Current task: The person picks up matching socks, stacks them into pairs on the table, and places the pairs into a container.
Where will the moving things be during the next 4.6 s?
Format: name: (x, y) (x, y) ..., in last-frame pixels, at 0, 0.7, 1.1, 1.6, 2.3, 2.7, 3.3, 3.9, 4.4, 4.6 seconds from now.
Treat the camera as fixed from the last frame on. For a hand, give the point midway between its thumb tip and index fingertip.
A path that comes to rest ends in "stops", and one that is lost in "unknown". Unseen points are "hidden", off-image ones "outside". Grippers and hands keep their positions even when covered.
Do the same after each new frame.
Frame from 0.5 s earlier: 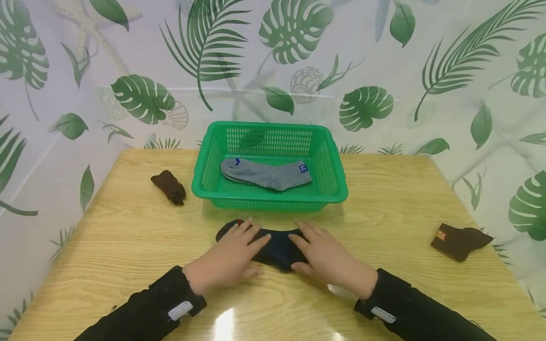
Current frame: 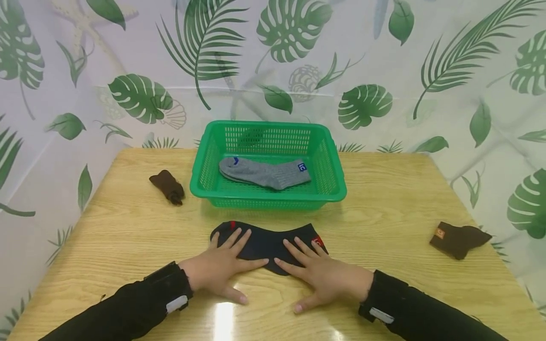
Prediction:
pair of navy socks with red marks: (270, 246) (270, 246) (271, 247) (272, 245) (272, 157) (265, 155) (270, 175) (271, 178) stops
left hand: (268, 270) (239, 224) (237, 226) (237, 220) (233, 134) (237, 139) (240, 151) (264, 172) (273, 185) (273, 191)
right hand: (291, 273) (322, 231) (324, 241) (325, 231) (321, 151) (308, 149) (306, 166) (294, 171) (283, 184) (283, 190)

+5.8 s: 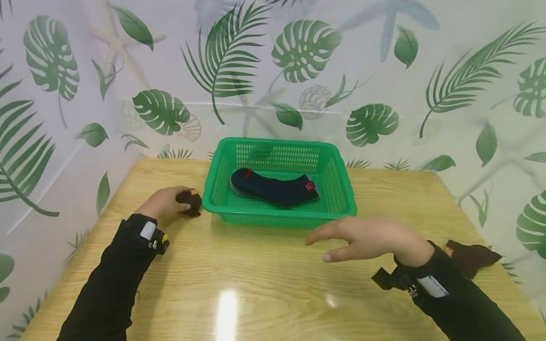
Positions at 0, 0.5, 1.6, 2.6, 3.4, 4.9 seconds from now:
brown sock with orange marks: (189, 202) (244, 260) (298, 246) (292, 264) (283, 245) (283, 245)
brown sock with orange marks: (472, 257) (472, 257) (472, 257) (472, 257) (472, 257) (454, 252)
left hand: (206, 196) (255, 253) (292, 259) (266, 274) (251, 227) (277, 268)
right hand: (318, 244) (298, 258) (314, 225) (328, 262) (332, 231) (416, 247)

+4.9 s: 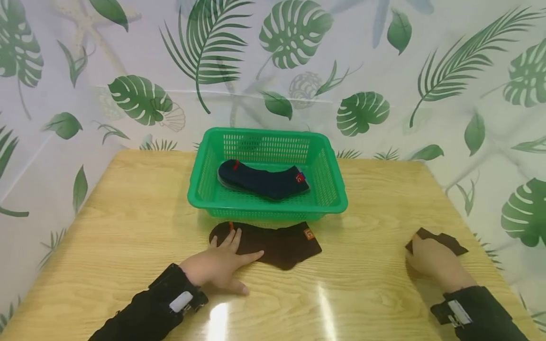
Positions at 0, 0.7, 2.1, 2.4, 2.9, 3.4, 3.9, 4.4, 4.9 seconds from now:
brown sock with orange marks: (442, 242) (295, 251) (274, 230) (275, 233) (270, 246) (269, 239) (269, 241) stops
left hand: (268, 263) (284, 227) (238, 214) (237, 215) (236, 221) (236, 213) (237, 217) (251, 234) (269, 252)
right hand: (405, 238) (317, 224) (335, 221) (335, 225) (324, 234) (317, 225) (317, 234) (304, 227) (287, 244)

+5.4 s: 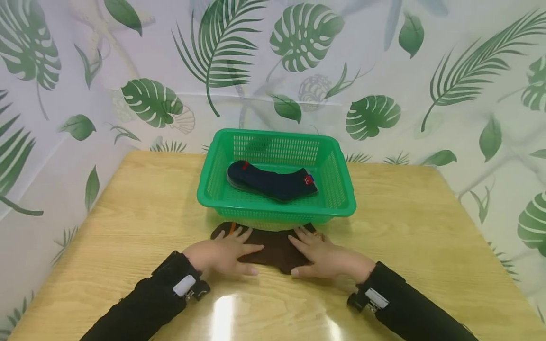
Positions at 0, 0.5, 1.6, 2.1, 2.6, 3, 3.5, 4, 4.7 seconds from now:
brown sock with orange marks: (271, 247) (263, 247) (276, 231) (274, 154) (275, 163) (276, 180) (278, 182) (274, 184) (274, 184)
left hand: (270, 248) (232, 227) (237, 192) (239, 130) (246, 139) (248, 159) (259, 167) (269, 188) (275, 196)
right hand: (298, 244) (320, 237) (327, 213) (317, 149) unknown

